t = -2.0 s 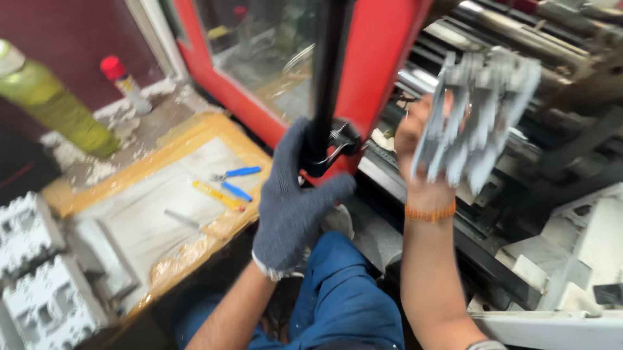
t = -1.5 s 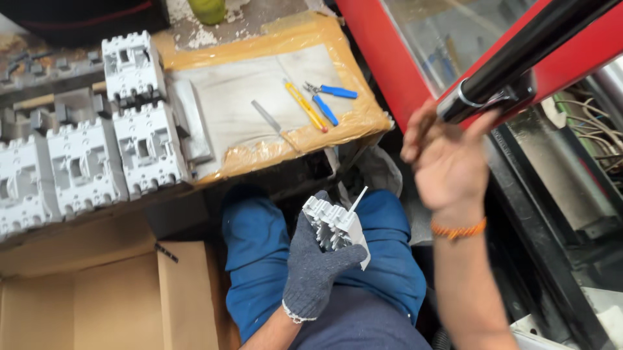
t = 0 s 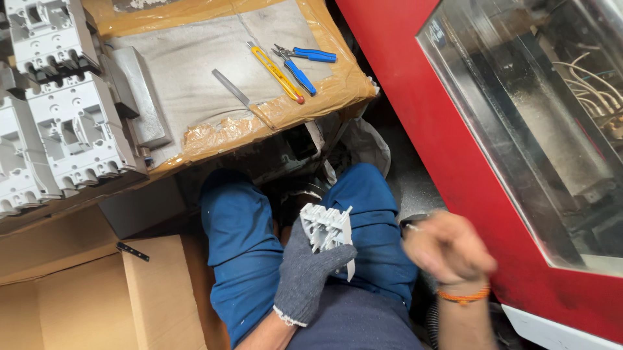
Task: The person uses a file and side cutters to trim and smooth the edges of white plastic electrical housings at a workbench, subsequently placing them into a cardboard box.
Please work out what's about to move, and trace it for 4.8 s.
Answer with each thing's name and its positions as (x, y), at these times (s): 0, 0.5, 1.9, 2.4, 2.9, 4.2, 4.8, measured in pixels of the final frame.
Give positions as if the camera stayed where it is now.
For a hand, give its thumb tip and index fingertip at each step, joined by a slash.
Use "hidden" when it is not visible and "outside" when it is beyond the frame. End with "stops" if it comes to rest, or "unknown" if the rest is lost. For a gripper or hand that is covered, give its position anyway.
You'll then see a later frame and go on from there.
white plastic electrical housing: (328, 231) (303, 232) (268, 235) (263, 243) (243, 133) (242, 118) (248, 116)
blue-handled side cutters: (300, 63) (300, 63) (297, 56) (335, 83) (313, 206) (271, 142) (300, 168)
left hand: (353, 250)/(328, 218) (275, 230)/(285, 203) (230, 227)/(255, 206) (227, 232)/(244, 213) (265, 137)/(247, 120) (272, 71)/(258, 73) (273, 72)/(250, 73)
right hand: (494, 265)/(425, 241) (328, 220)/(317, 208) (295, 74)/(299, 41) (343, 99)/(346, 89) (307, 212)/(307, 216) (281, 162)/(277, 111) (298, 191)/(299, 155)

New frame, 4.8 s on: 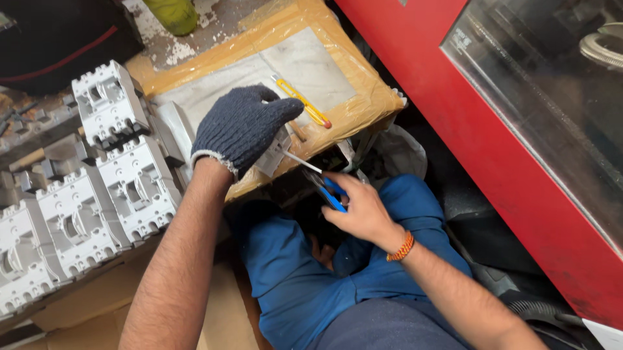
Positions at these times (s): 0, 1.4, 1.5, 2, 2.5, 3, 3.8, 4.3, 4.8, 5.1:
white plastic electrical housing: (274, 151) (255, 124) (261, 141) (264, 148) (266, 151) (265, 153) (264, 154) (264, 152) (263, 151) (264, 139)
blue-handled side cutters: (328, 190) (336, 227) (337, 227) (338, 223) (315, 201) (301, 180) (308, 182) (384, 184) (367, 214) (351, 198)
left hand: (294, 108)/(270, 110) (258, 129)/(238, 79) (262, 137)/(246, 104) (282, 115)/(255, 116) (286, 114)/(264, 112) (286, 113)/(269, 114) (282, 114)/(264, 114) (285, 109)/(261, 109) (285, 109)/(257, 112) (293, 144)/(263, 120)
right hand: (329, 213)/(326, 177) (332, 241)/(339, 223) (331, 241)/(338, 222) (330, 235)/(338, 219) (309, 222)/(315, 182) (298, 195)/(296, 153) (303, 193)/(296, 162) (380, 167)/(378, 164) (359, 200)/(355, 203) (350, 205)/(351, 196)

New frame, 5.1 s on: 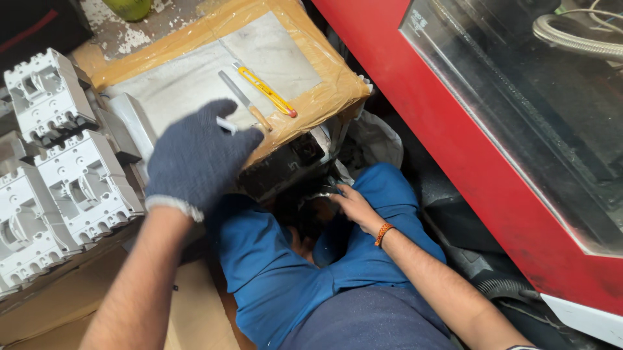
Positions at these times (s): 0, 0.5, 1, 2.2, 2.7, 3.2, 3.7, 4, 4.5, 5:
white plastic electrical housing: (229, 126) (257, 257) (264, 248) (261, 242) (232, 104) (243, 128) (241, 116) (238, 120) stops
blue-handled side cutters: (334, 189) (334, 201) (288, 69) stops
flat metal file with wooden handle: (244, 100) (244, 100) (244, 100) (310, 202) (307, 223) (285, 179) (269, 148) (260, 129) (261, 129) (263, 140)
left hand: (258, 131)/(229, 106) (223, 247)/(238, 230) (232, 242)/(249, 227) (230, 235)/(242, 217) (262, 115)/(246, 102) (270, 89)/(250, 108) (257, 81)/(246, 104) (231, 103)/(256, 87) (229, 103)/(255, 90) (224, 100)/(251, 88)
right hand: (331, 196)/(333, 187) (325, 216)/(329, 188) (277, 88)/(274, 55) (323, 202)/(321, 207) (312, 227)/(321, 243) (302, 194)/(314, 208) (256, 139)/(268, 155) (266, 154)/(279, 174) (265, 155)/(280, 176) (274, 169)/(288, 185)

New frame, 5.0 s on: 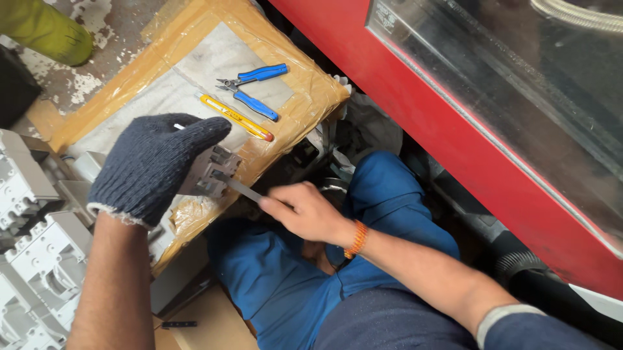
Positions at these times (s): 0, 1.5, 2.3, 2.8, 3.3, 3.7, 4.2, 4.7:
white plastic electrical housing: (211, 170) (229, 149) (212, 185) (217, 190) (210, 191) (215, 188) (212, 194) (214, 188)
flat metal file with wooden handle: (243, 190) (317, 221) (318, 221) (262, 202) (229, 188) (236, 185) (279, 212) (310, 232)
left hand: (195, 149)/(221, 129) (247, 149)/(216, 108) (230, 157)/(212, 156) (237, 146)/(218, 163) (229, 160)/(229, 155) (226, 167)/(235, 152) (226, 163)/(230, 160) (234, 151)/(223, 161)
right hand: (265, 203)/(283, 214) (322, 225)/(332, 234) (322, 227)/(331, 235) (280, 219)/(299, 226) (235, 194)/(256, 207) (239, 191)/(254, 208) (234, 190)/(252, 207) (316, 240)/(333, 252)

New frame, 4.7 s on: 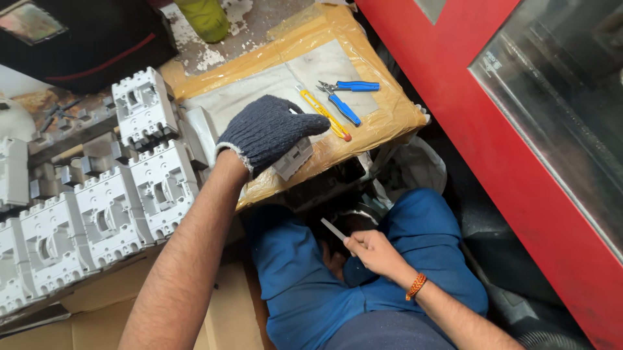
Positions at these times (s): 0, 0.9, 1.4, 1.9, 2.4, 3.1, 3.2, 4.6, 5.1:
white plastic electrical housing: (292, 156) (302, 270) (296, 278) (310, 280) (305, 282) (346, 273) (352, 274) (297, 250) (294, 251)
flat metal file with wooden handle: (338, 232) (358, 216) (277, 139) (300, 134) stops
yellow utility knife: (324, 114) (324, 114) (324, 114) (341, 138) (353, 157) (391, 229) (381, 233) (353, 249) (356, 258)
left hand: (322, 128)/(303, 137) (278, 252)/(289, 238) (260, 270)/(276, 258) (299, 285)/(297, 265) (295, 290)/(285, 267) (325, 269)/(339, 247) (349, 286)/(344, 247) (288, 260)/(305, 232) (291, 264)/(303, 232)
right hand: (344, 239)/(355, 255) (363, 233)/(365, 243) (288, 158)/(297, 155) unknown

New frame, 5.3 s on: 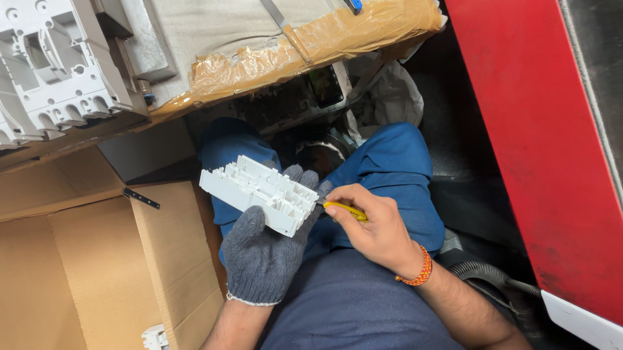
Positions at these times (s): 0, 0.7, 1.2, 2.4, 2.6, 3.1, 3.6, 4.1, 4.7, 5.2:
white plastic electrical housing: (260, 194) (261, 195) (257, 194) (262, 192) (268, 193) (265, 190) (268, 192) (279, 199) (335, 255) (335, 254)
yellow utility knife: (346, 210) (338, 207) (319, 217) (339, 231) (338, 233) (309, 312) (330, 240) (361, 207) (346, 211) (335, 207)
left hand: (253, 213)/(274, 171) (255, 212)/(276, 172) (250, 211)/(277, 172) (259, 204)/(278, 168) (266, 205)/(287, 170) (284, 207)/(286, 169) (285, 205)/(285, 170) (276, 211)/(295, 174) (336, 255)/(348, 238) (339, 258)/(350, 237)
right hand: (330, 211)/(330, 199) (327, 210)/(330, 200) (319, 221)/(321, 212) (324, 231)/(322, 223) (319, 235)/(318, 225) (316, 303)/(309, 295) (314, 236)/(319, 229) (350, 214)/(346, 203) (352, 218)/(341, 201) (346, 198)/(339, 185)

